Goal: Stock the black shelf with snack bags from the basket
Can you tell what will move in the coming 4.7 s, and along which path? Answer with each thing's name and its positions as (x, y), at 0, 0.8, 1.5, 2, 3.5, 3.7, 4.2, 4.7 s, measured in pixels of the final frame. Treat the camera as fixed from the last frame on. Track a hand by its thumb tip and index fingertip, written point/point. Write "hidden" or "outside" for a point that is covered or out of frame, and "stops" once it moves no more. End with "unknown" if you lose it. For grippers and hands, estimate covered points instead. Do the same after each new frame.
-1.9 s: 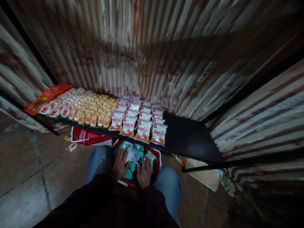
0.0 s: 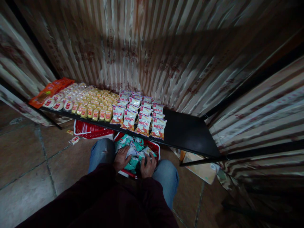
white snack bag with striped edges: (132, 151) (141, 154) (140, 149) (140, 151) (138, 154) (136, 149) (136, 150) (140, 153)
left hand: (131, 155)/(131, 147) (138, 160)/(140, 150) (134, 153)/(135, 144) (138, 154)/(138, 154) (137, 150)/(136, 151) (135, 147)/(134, 149) (135, 145)/(134, 148) (138, 149)/(138, 151)
right hand: (144, 158)/(145, 155) (143, 155)/(143, 154) (155, 152)/(149, 152) (146, 151)/(144, 148) (148, 149)/(143, 148) (142, 153)/(140, 151) (142, 154)/(141, 153) (144, 154)/(141, 153)

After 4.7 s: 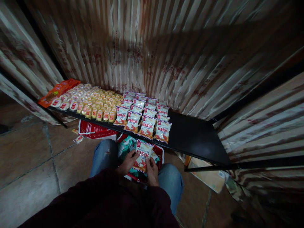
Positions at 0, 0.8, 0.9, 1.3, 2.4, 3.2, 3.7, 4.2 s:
white snack bag with striped edges: (143, 156) (143, 156) (143, 156) (143, 157) (147, 155) (175, 145) (183, 143) (186, 139)
left hand: (141, 152)/(141, 154) (141, 151)/(140, 154) (141, 151)/(141, 154) (141, 152)/(141, 154) (144, 151)/(143, 148) (170, 146)/(168, 136) (177, 153)/(177, 141) (183, 151)/(180, 140)

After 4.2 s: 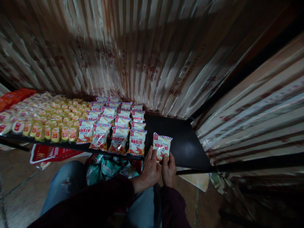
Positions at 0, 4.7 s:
white snack bag with striped edges: (161, 148) (149, 116)
left hand: (158, 165)/(156, 150) (143, 168)/(151, 167)

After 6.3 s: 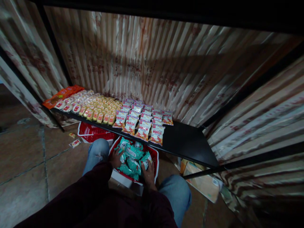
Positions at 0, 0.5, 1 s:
left hand: (118, 164)/(124, 151) (123, 173)/(129, 159) (126, 175)/(131, 160)
right hand: (142, 164)/(146, 161) (150, 173)/(154, 171) (151, 174)/(154, 173)

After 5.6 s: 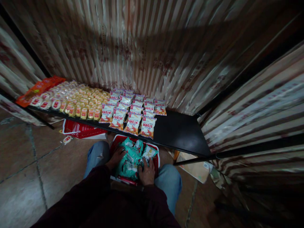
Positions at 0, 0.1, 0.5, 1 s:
right hand: (141, 166)/(143, 159) (143, 164)/(144, 158) (147, 143)/(150, 136) (144, 161)/(150, 156)

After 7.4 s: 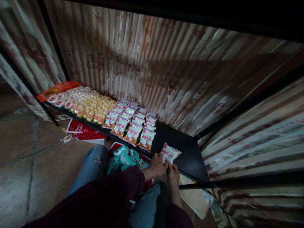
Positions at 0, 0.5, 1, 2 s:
white snack bag with striped edges: (169, 155) (153, 150) (132, 152) (127, 149)
left hand: (166, 163)/(164, 157) (148, 154)/(146, 145) (132, 146)/(132, 147) (125, 140)/(125, 144)
right hand: (168, 161)/(167, 163) (151, 157)/(154, 153) (133, 153)/(132, 149) (127, 151)/(131, 147)

